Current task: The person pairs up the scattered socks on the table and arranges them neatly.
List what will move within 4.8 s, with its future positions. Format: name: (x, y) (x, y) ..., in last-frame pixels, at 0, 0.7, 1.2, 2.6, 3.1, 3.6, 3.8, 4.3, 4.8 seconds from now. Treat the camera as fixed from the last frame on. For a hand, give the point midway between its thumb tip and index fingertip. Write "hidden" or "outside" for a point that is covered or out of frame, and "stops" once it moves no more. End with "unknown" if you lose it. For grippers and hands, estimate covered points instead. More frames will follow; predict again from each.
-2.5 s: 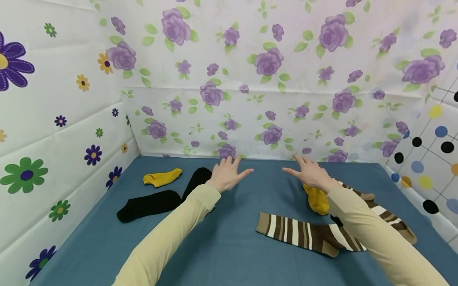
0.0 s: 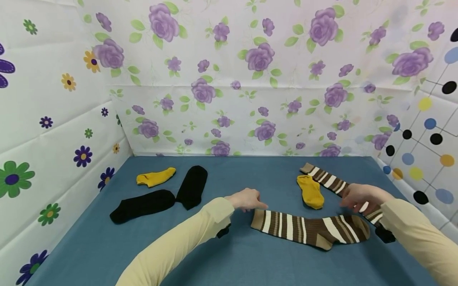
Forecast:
brown and white striped sock: (311, 230) (312, 231) (312, 231) (302, 224) (288, 215) (275, 204) (271, 200) (265, 187) (261, 181)
left hand: (260, 206) (254, 212) (257, 214) (248, 203) (234, 196) (225, 186) (222, 182) (216, 174) (211, 169)
right hand: (335, 202) (349, 211) (354, 213) (345, 212) (328, 205) (314, 194) (310, 191) (304, 178) (295, 170)

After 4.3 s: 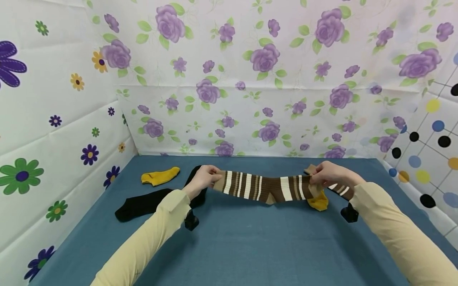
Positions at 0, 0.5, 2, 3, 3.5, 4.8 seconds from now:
brown and white striped sock: (269, 188) (263, 181) (256, 178) (255, 179) (255, 180) (259, 182)
right hand: (308, 180) (299, 171) (293, 170) (293, 174) (292, 176) (299, 169)

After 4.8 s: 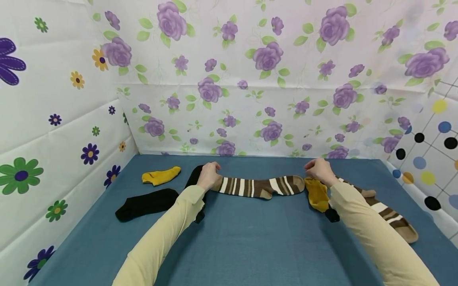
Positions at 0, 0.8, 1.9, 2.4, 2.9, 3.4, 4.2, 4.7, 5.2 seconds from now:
left hand: (218, 172) (230, 172) (256, 174) (269, 174) (279, 174) (289, 177) (304, 176) (308, 176) (312, 179)
right hand: (301, 170) (311, 169) (334, 173) (349, 180) (354, 187) (356, 192) (363, 202) (367, 207) (366, 211)

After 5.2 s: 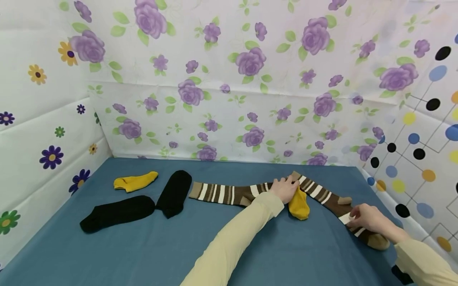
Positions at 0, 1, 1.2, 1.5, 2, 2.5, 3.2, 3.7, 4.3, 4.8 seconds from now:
left hand: (292, 185) (295, 186) (294, 185) (293, 186) (295, 181) (290, 185) (286, 184) (287, 186) (291, 177) (288, 170)
right hand: (343, 218) (343, 221) (342, 221) (344, 221) (348, 220) (345, 222) (347, 225) (354, 228) (363, 218) (363, 204)

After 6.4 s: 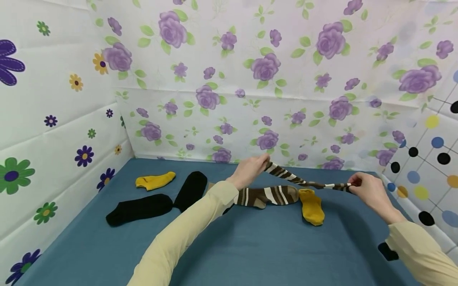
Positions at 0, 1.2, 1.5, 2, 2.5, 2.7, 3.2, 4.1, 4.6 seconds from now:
brown and white striped sock: (310, 184) (275, 172) (267, 174) (261, 181) (259, 183) (259, 185) (257, 188) (256, 191) (255, 193)
left hand: (265, 162) (229, 151) (220, 154) (214, 161) (212, 167) (211, 169) (210, 169) (213, 178) (213, 180)
right hand: (343, 184) (309, 172) (302, 171) (294, 172) (291, 174) (290, 175) (290, 176) (287, 179) (285, 183)

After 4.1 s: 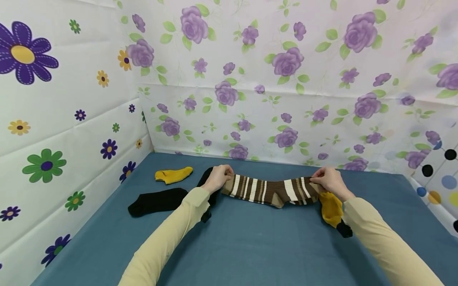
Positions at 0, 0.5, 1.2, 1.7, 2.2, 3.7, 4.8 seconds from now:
brown and white striped sock: (274, 190) (273, 191) (273, 193) (274, 193) (274, 193) (273, 188) (271, 178)
left hand: (230, 175) (230, 177) (234, 176) (245, 187) (248, 196) (248, 184) (248, 175)
right hand: (307, 179) (304, 183) (304, 180) (297, 193) (293, 199) (290, 195) (287, 183)

